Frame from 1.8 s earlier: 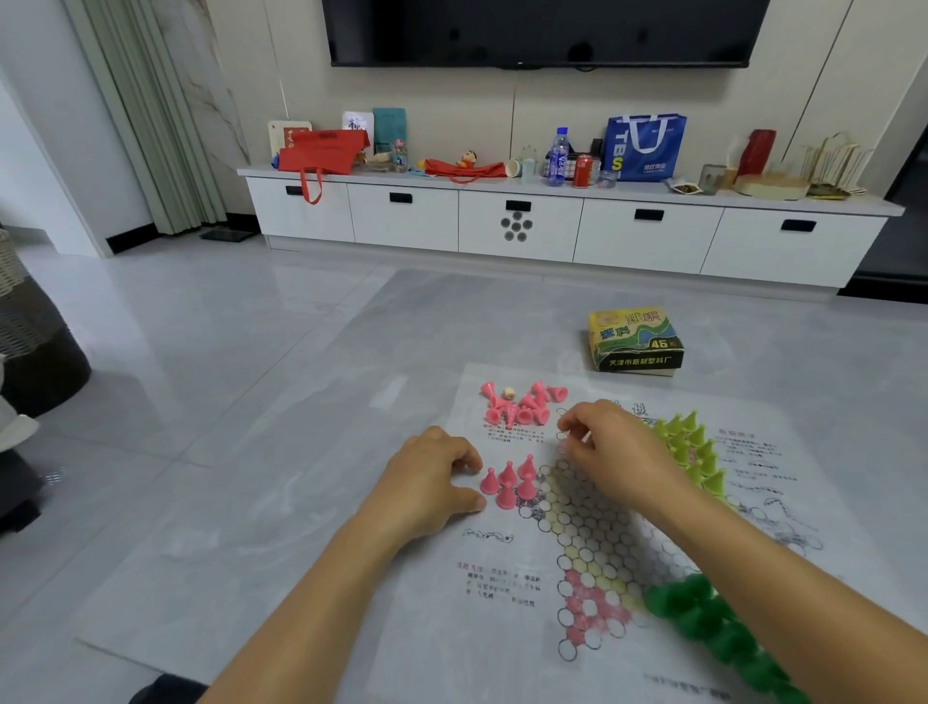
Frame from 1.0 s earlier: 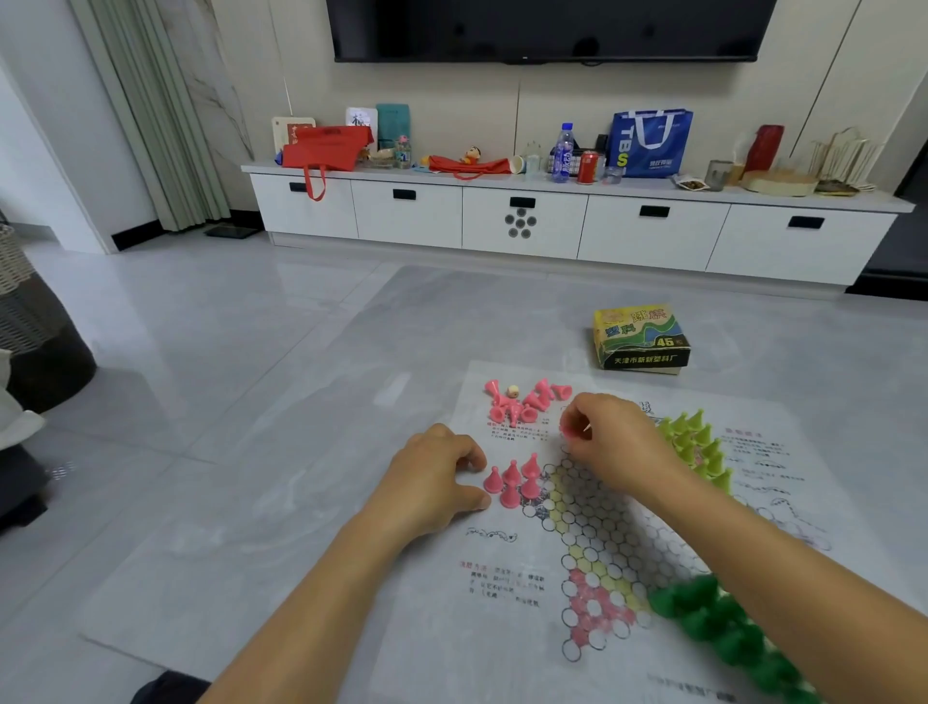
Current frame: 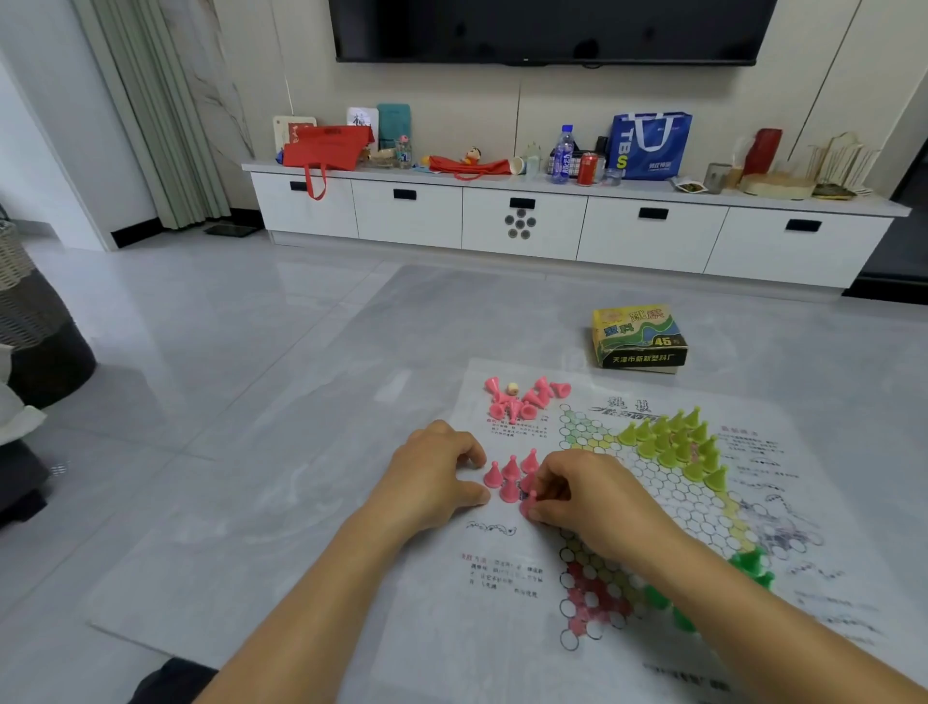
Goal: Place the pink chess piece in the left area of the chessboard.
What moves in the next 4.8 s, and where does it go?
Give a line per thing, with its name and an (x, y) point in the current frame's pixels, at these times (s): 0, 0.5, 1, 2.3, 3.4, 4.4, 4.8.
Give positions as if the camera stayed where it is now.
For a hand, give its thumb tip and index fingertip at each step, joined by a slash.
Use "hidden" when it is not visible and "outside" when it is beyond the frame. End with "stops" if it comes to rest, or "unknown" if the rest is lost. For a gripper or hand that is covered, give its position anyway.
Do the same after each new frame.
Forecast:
pink cone chess piece: (561, 389) (561, 389) (563, 390) (552, 456) stops
pink cone chess piece: (532, 398) (532, 398) (532, 398) (532, 398) (532, 399) (583, 463) (570, 476)
right hand: (518, 501)/(530, 495) (520, 496)/(525, 485) (575, 410)/(561, 381) (549, 448)/(548, 444) (538, 395)/(516, 390) (581, 460)/(580, 458) (564, 476)/(572, 470)

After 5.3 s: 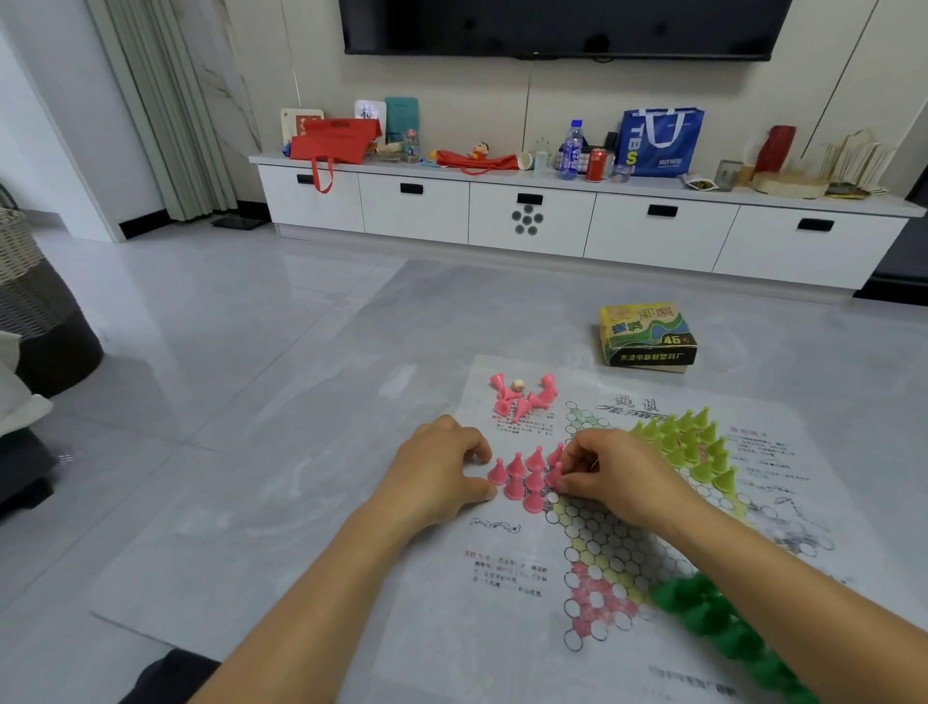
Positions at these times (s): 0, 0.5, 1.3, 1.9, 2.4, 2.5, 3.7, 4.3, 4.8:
pink cone chess piece: (548, 380) (548, 380) (582, 415) (594, 467) (565, 499) (560, 499) stops
pink cone chess piece: (550, 392) (550, 392) (550, 392) (550, 392) (550, 392) (550, 392) (550, 392) (583, 429) (579, 507)
right hand: (546, 479)/(558, 474) (577, 412)/(572, 403) (590, 405)/(590, 409) (588, 459)/(587, 456) (564, 503)/(567, 498) (555, 502)/(561, 495) (562, 389)/(549, 372) (577, 426)/(580, 420) (574, 513)/(575, 501)

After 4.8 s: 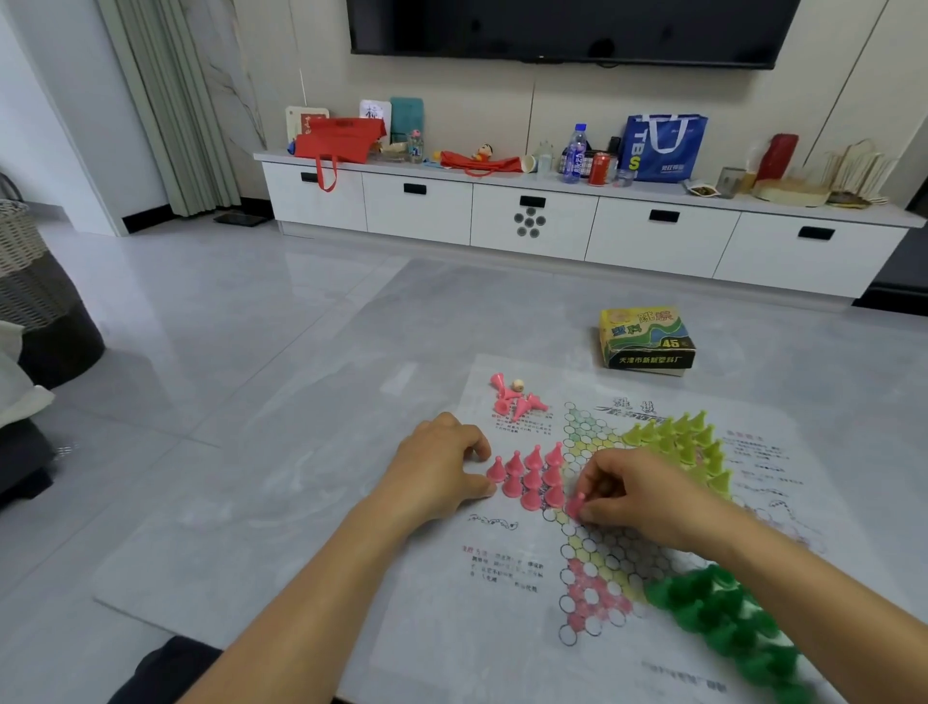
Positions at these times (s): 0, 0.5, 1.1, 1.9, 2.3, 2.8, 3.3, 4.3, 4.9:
pink cone chess piece: (576, 505) (552, 516) stops
pink cone chess piece: (536, 402) (536, 402) (536, 402) (546, 400) (587, 457) (581, 452) (580, 451) (575, 452) (569, 446)
right hand: (571, 511)/(573, 500) (543, 518)/(565, 516) (572, 500)/(574, 496) (552, 400)/(555, 397) (579, 449)/(580, 440) (575, 452)/(577, 448) (581, 452)/(574, 450) (572, 457)/(574, 448) (521, 406)/(506, 398)

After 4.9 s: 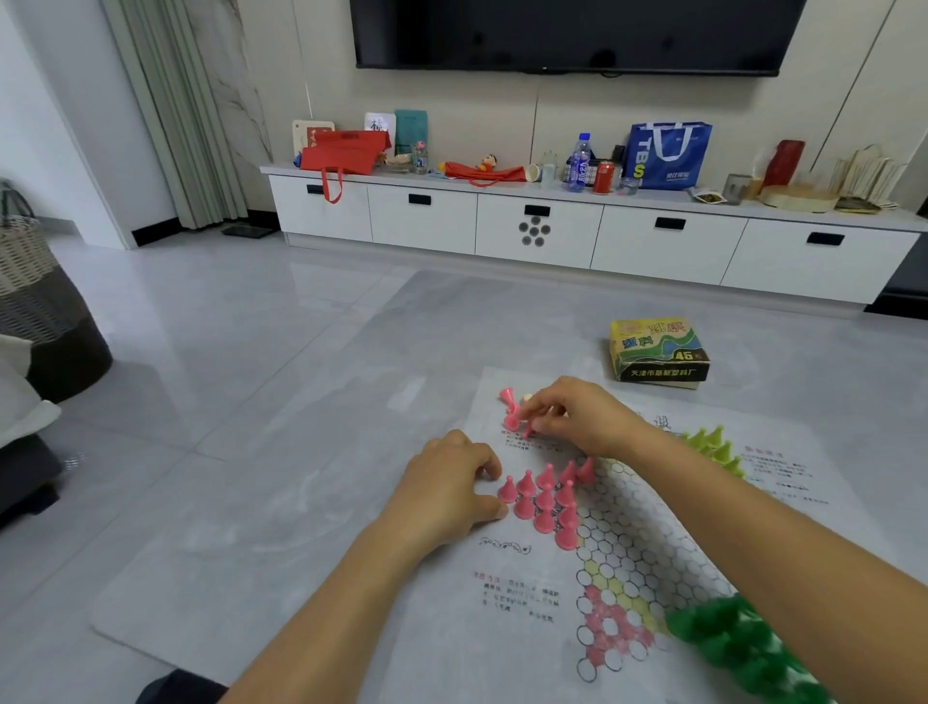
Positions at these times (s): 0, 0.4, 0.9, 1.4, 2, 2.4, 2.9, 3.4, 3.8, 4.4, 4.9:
pink cone chess piece: (586, 470) (586, 470) (586, 470) (586, 470) (586, 470) (586, 470) (586, 470) (580, 437) (581, 459) (582, 469) (582, 469)
pink cone chess piece: (529, 425) (588, 412) (600, 498) (585, 487) stops
right hand: (529, 421)/(514, 413) (581, 402)/(579, 405) (587, 491)/(590, 486) (573, 485)/(586, 480) (579, 488)/(587, 481) (545, 408)/(529, 410) (562, 414)/(561, 413) (579, 431)/(571, 429) (577, 452)/(569, 445) (656, 398)/(639, 397) (675, 391)/(669, 384)

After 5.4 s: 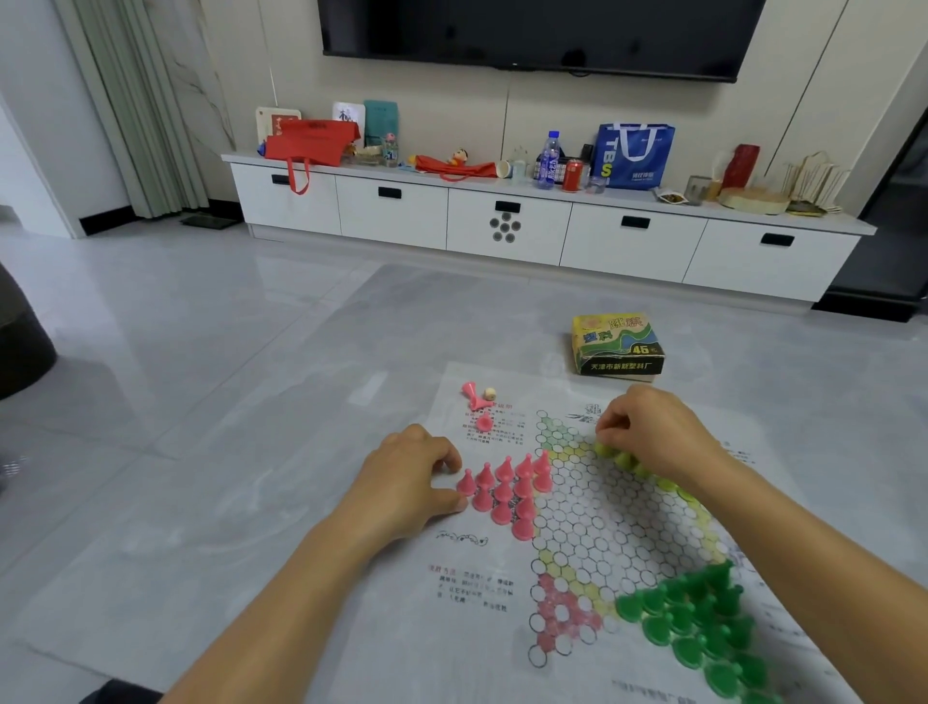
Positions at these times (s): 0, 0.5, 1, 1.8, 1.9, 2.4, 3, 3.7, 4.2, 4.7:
pink cone chess piece: (484, 424) (484, 424) (487, 420) (568, 496) (568, 495) (556, 496) (544, 502) stops
right hand: (599, 429)/(597, 433) (510, 411)/(510, 410) (490, 414)/(494, 420) (558, 488)/(557, 481) (559, 490)/(559, 482) (552, 490)/(557, 483) (534, 497)/(549, 490) (532, 497)/(552, 494) (533, 497)/(551, 490) (545, 500)/(551, 497)

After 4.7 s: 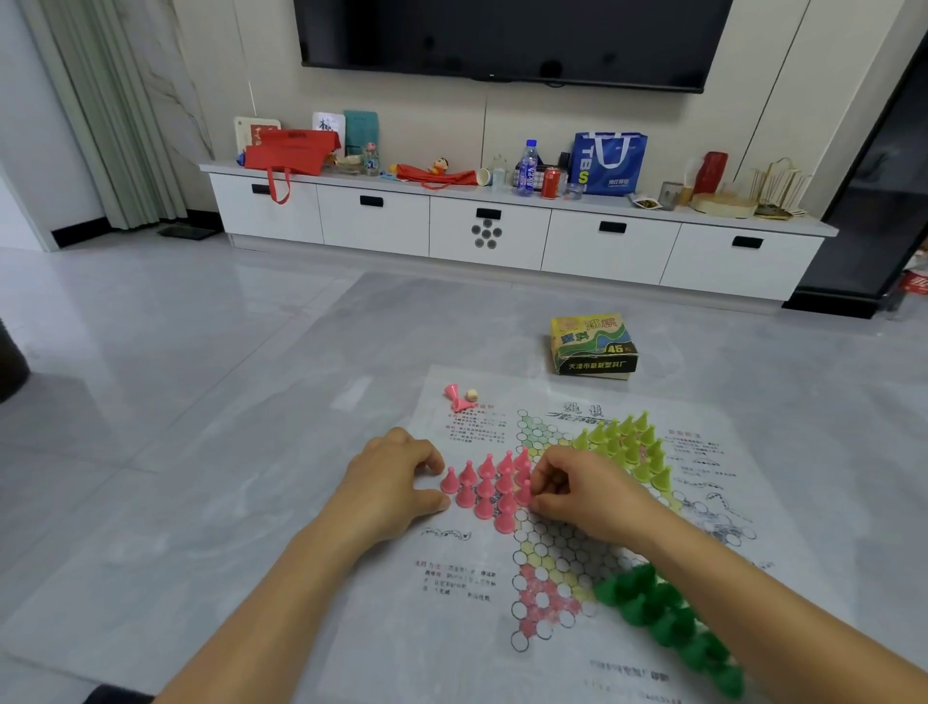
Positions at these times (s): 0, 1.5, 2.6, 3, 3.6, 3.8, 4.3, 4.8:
pink cone chess piece: (463, 406) (459, 405) (531, 512) stops
pink cone chess piece: (451, 392) (451, 392) (451, 392) (451, 392) (451, 392) (451, 392) (455, 396) (507, 451)
left hand: (454, 493)/(447, 460) (455, 487)/(450, 450) (454, 495)/(446, 461) (453, 494)/(446, 461) (454, 495)/(448, 459) (457, 491)/(450, 458) (453, 485)/(449, 451) (501, 469)/(513, 448)
right hand: (525, 495)/(531, 491) (453, 399)/(463, 394) (528, 513)/(534, 509) (519, 515)/(533, 512) (543, 502)/(542, 499) (522, 434)/(523, 434) (459, 381)/(442, 374) (505, 459)/(490, 464)

